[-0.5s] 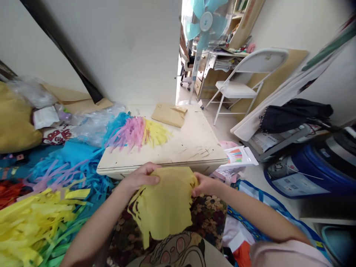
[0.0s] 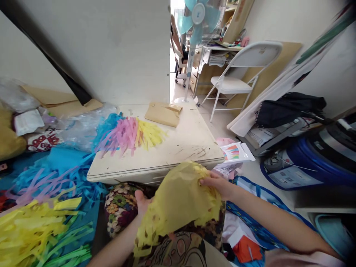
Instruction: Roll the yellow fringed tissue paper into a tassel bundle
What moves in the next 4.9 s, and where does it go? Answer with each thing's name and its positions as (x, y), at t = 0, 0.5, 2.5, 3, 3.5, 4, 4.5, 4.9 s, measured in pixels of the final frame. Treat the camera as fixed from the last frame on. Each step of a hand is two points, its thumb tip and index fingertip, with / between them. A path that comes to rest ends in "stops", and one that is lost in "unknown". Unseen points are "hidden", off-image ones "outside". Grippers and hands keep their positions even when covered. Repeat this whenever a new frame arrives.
yellow fringed tissue sheet: (171, 206) (180, 204) (180, 152) (181, 152) (174, 151) (186, 152) (185, 153) (184, 149)

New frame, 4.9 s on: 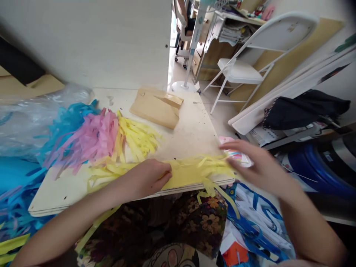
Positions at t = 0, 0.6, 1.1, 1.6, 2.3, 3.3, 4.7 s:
yellow fringed tissue sheet: (182, 173) (168, 176) (165, 177) (165, 181) (163, 180) (170, 178) (172, 178)
left hand: (171, 175)/(163, 183) (161, 169)/(148, 181) (159, 167)/(148, 177) (162, 169)/(160, 171) (153, 165)/(149, 167) (159, 169)/(152, 174) (155, 164)/(150, 173)
right hand: (229, 160)/(221, 151) (179, 175)/(183, 177) (174, 169)/(181, 175) (174, 176)/(179, 181) (175, 173)/(180, 179) (185, 168)/(193, 175) (189, 165)/(196, 173)

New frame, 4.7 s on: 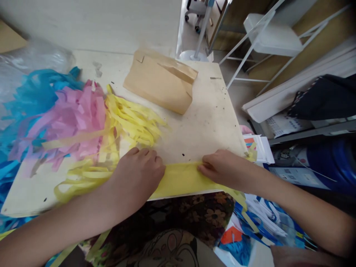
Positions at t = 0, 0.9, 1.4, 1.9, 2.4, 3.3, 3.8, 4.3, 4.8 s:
yellow fringed tissue sheet: (179, 179) (183, 181) (179, 180) (180, 172) (179, 171) (177, 175) (185, 178) (189, 170) (187, 172)
left hand: (158, 163)/(152, 172) (178, 174)/(169, 177) (174, 190)/(169, 176) (172, 180)/(169, 166) (174, 181)/(168, 169) (171, 182)/(168, 172) (172, 205)/(177, 179) (208, 210)/(186, 167) (192, 204)/(175, 169)
right hand: (201, 164)/(208, 173) (189, 167)/(190, 168) (184, 183)/(192, 170) (187, 180)/(191, 161) (175, 177)/(189, 155) (175, 193)/(183, 161) (187, 186)/(197, 156) (194, 183)/(197, 156) (190, 194)/(199, 160)

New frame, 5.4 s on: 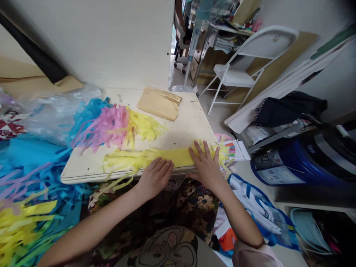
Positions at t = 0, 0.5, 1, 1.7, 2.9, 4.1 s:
yellow fringed tissue sheet: (177, 157) (173, 158) (170, 158) (175, 159) (176, 159) (173, 158)
left hand: (168, 169)/(174, 165) (168, 168)/(170, 167) (163, 160)/(162, 165) (163, 154)/(158, 161) (164, 152)/(160, 160) (168, 167)/(172, 158)
right hand: (186, 171)/(189, 148) (180, 173)/(179, 160) (175, 164)/(177, 165) (188, 160)/(191, 166) (190, 157)/(196, 164) (180, 161)/(175, 151)

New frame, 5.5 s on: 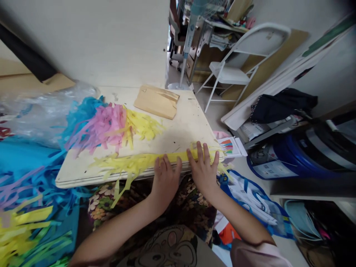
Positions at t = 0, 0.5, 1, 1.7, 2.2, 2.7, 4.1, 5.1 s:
yellow fringed tissue sheet: (181, 157) (183, 157) (175, 157) (181, 158) (173, 159) (168, 159) (175, 159) (173, 158)
left hand: (175, 169)/(178, 158) (187, 170)/(182, 152) (174, 169)/(167, 151) (174, 168)/(176, 164) (169, 166)/(172, 165) (165, 162)/(164, 165) (163, 155)/(158, 163) (161, 155)/(157, 162)
right hand: (192, 162)/(188, 150) (191, 163)/(188, 150) (192, 162)/(188, 150) (198, 167)/(191, 150) (177, 163)/(178, 164) (172, 162)/(173, 165) (191, 157)/(194, 160) unknown

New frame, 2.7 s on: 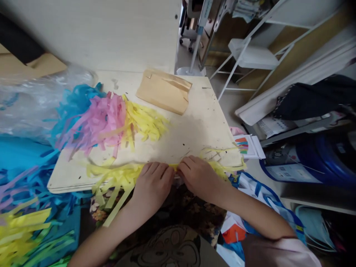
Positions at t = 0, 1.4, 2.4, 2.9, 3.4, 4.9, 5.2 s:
yellow fringed tissue sheet: (175, 167) (183, 167) (182, 166) (181, 167) (176, 166) (170, 168) (175, 167)
left hand: (172, 172)/(171, 174) (169, 163)/(163, 172) (168, 162)/(162, 170) (171, 175)/(175, 169) (169, 189)/(169, 173) (167, 186)/(167, 180) (166, 184)/(168, 179)
right hand: (180, 171)/(181, 173) (202, 164)/(207, 168) unknown

